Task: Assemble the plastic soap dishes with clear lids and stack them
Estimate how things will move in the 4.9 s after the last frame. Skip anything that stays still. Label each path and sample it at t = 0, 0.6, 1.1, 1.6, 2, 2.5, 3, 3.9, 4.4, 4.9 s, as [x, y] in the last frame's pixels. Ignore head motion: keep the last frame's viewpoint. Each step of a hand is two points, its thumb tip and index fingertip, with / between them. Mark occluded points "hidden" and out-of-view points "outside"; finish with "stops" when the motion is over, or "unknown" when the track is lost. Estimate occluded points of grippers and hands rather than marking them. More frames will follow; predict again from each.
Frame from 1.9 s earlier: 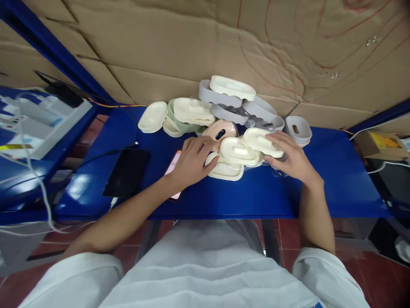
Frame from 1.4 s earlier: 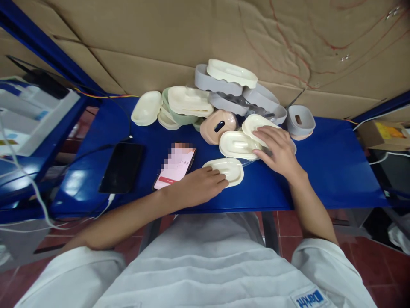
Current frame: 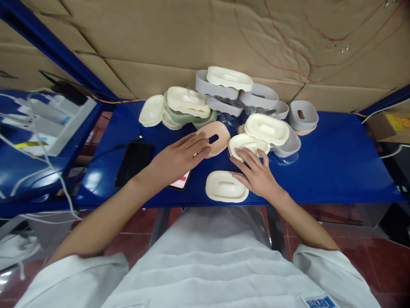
peach soap dish: [213, 139] [227, 176] [226, 181] [229, 183] [228, 183] [232, 182] [230, 180] [226, 185] stops
clear lid with sticker: [286, 157] [286, 157] [286, 157] [282, 149] [279, 143] [261, 147] [247, 152] [230, 184] stops
left hand: [199, 155]/[216, 154] [205, 193]/[218, 184] [220, 199]/[221, 189] [220, 197]/[223, 191] [220, 196]/[223, 190] [224, 195]/[226, 189] [225, 198]/[225, 176] [222, 204]/[219, 174] [223, 204]/[220, 176] [223, 205]/[224, 176]
right hand: [234, 174]/[229, 159] [238, 198]/[231, 182] [230, 199]/[226, 193] [271, 159]/[270, 146] [271, 146]/[271, 130] [262, 163]/[258, 148] [256, 172]/[255, 154] [240, 202]/[232, 195] [242, 204]/[233, 199] [239, 206]/[232, 193]

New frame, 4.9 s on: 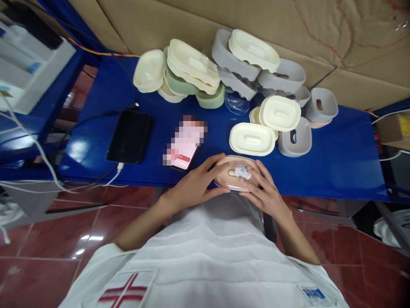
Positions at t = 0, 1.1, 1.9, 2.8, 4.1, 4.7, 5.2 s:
peach soap dish: [236, 174] [237, 174] [339, 162] stops
cream drain tray: [252, 139] [252, 139] [252, 139] [232, 166] [237, 184] hidden hidden
clear lid with sticker: [239, 172] [241, 171] [347, 161] [357, 169] stops
gray soap dish: [295, 138] [295, 138] [295, 138] [295, 138] [238, 165] [240, 164] [237, 173]
left hand: [229, 191]/[234, 162] [228, 191]/[237, 164] [231, 178]/[244, 159] [217, 179]/[220, 181] [225, 183]/[235, 175] [225, 180]/[235, 176] [226, 184]/[227, 183]
right hand: [242, 193]/[241, 180] [241, 193]/[241, 176] [328, 167]/[352, 161] [264, 157]/[266, 140] [244, 188]/[239, 178] [249, 182]/[242, 174] [259, 154]/[262, 136]

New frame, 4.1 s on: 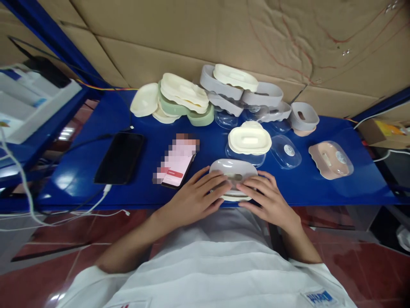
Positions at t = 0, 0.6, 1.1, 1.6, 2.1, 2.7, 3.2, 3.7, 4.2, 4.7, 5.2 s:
cream drain tray: [249, 140] [249, 140] [249, 140] [249, 140] [249, 140] [249, 140] [249, 140] [249, 140] [225, 170] [227, 156] [218, 155]
cream drain tray: [251, 127] [251, 127] [251, 127] [251, 127] [251, 127] [251, 127] [251, 127] [251, 127] [253, 143] [265, 165] [265, 163]
gray soap dish: [233, 175] [235, 174] [232, 184] [233, 185] [230, 185] [229, 187] [306, 170] [319, 157] stops
clear lid with sticker: [246, 158] [246, 158] [245, 153] [234, 179] [232, 182] [230, 183] [310, 165] [320, 152] stops
left hand: [221, 197]/[231, 187] [221, 194]/[231, 187] [223, 198]/[223, 196] [223, 196]/[231, 176] [223, 200]/[227, 182] [225, 201]/[224, 186] [225, 203]/[235, 178] [237, 190]/[244, 166] [219, 187]/[229, 181] [202, 179]/[226, 164] [193, 166]/[197, 148]
right hand: [242, 201]/[235, 189] [247, 194]/[238, 185] [254, 164]/[254, 146] [256, 197]/[248, 185] [242, 201]/[236, 186] [242, 202]/[235, 188] [295, 188]/[322, 170] [307, 164]/[333, 153] [257, 168]/[253, 155] [287, 170]/[287, 156] [278, 166]/[275, 153]

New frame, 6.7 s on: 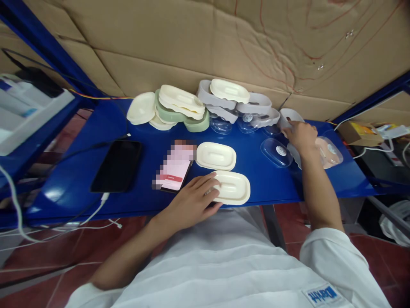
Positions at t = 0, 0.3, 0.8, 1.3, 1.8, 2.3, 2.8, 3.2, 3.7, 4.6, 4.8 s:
cream drain tray: [229, 187] [230, 187] [230, 187] [227, 196] hidden hidden hidden hidden hidden hidden hidden
gray soap dish: [291, 120] [297, 124] [255, 158] [235, 183] [231, 188] [231, 186] [231, 186] [230, 188] [230, 188] [320, 126] [316, 124]
clear lid with sticker: [277, 151] [277, 151] [277, 151] [277, 151] [277, 151] [277, 151] [273, 159] [232, 185] [232, 186] [320, 124] [317, 121]
left hand: [220, 200]/[219, 198] [221, 200]/[222, 193] [220, 202]/[222, 194] [219, 199]/[227, 190] [220, 200]/[220, 198] [220, 198]/[220, 196] [220, 200]/[222, 194] [222, 202]/[224, 174] [221, 203]/[225, 181] [221, 192]/[227, 172] [222, 192]/[227, 174]
right hand: [284, 126]/[289, 122] [292, 138]/[295, 129] [260, 175]/[254, 163] [249, 202]/[240, 193] [237, 207]/[232, 196] [237, 205]/[233, 197] [268, 166]/[278, 151] [240, 203]/[234, 186] [233, 205]/[227, 193] [314, 125]/[325, 121] [306, 120]/[320, 123]

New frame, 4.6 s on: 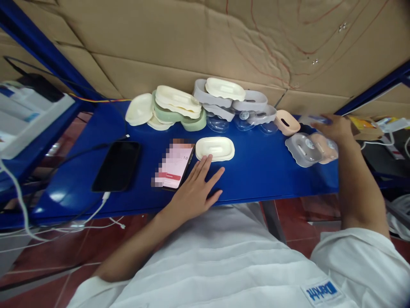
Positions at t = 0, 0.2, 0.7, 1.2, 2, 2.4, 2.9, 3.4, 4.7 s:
cream drain tray: [215, 149] [218, 153] [218, 167] [222, 173] hidden hidden hidden hidden hidden
gray soap dish: [314, 121] [310, 119] [299, 123] stops
clear lid with sticker: [315, 119] [312, 116] [302, 120] stops
peach soap dish: [287, 122] [287, 122] [285, 122] [266, 127] [220, 171] stops
cream drain tray: [178, 99] [178, 99] [178, 99] [178, 99] [178, 99] [178, 99] [182, 93] [192, 113] [248, 154]
cream drain tray: [180, 110] [180, 110] [180, 110] [180, 110] [180, 110] [180, 110] [182, 105] [183, 125] [183, 125]
left hand: [219, 189]/[225, 169] [220, 190]/[225, 172] [211, 187]/[223, 179] [209, 187]/[227, 181] [214, 186]/[221, 177] [216, 186]/[221, 178] [215, 187]/[221, 179] [215, 186]/[221, 179] [216, 187]/[220, 183]
right hand: [312, 122]/[324, 118] [304, 116]/[318, 119] [287, 127]/[290, 121] [280, 146]/[280, 138] [232, 187]/[225, 178] [212, 132]/[202, 125] [193, 107]/[193, 105] [200, 131]/[198, 127] [242, 128]/[248, 116]

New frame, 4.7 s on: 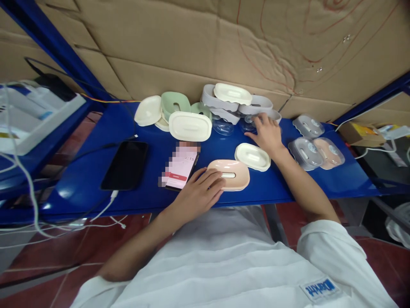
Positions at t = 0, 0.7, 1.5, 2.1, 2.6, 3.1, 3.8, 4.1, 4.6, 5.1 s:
peach soap dish: [228, 175] [230, 177] [229, 182] [231, 182] [284, 143] [316, 119] stops
cream drain tray: [252, 157] [252, 157] [252, 157] [252, 157] [252, 157] [252, 157] [252, 157] [252, 157] [252, 157] [236, 176]
clear lid with sticker: [250, 124] [260, 154] [232, 179] [233, 179] [287, 139] [319, 116] stops
gray soap dish: [269, 115] [269, 115] [269, 115] [269, 115] [269, 115] [269, 115] [267, 120] [273, 126] [272, 140] [246, 164]
left hand: [221, 189]/[225, 185] [221, 191]/[226, 186] [222, 197]/[229, 176] [224, 197]/[226, 178] [223, 195]/[232, 177] [224, 196]/[228, 184] [224, 197]/[226, 187] [224, 197]/[226, 187] [224, 196]/[228, 186] [223, 193]/[231, 178]
right hand: [247, 132]/[253, 120] [263, 171]/[270, 156] [239, 201]/[236, 183] [239, 201]/[235, 179] unknown

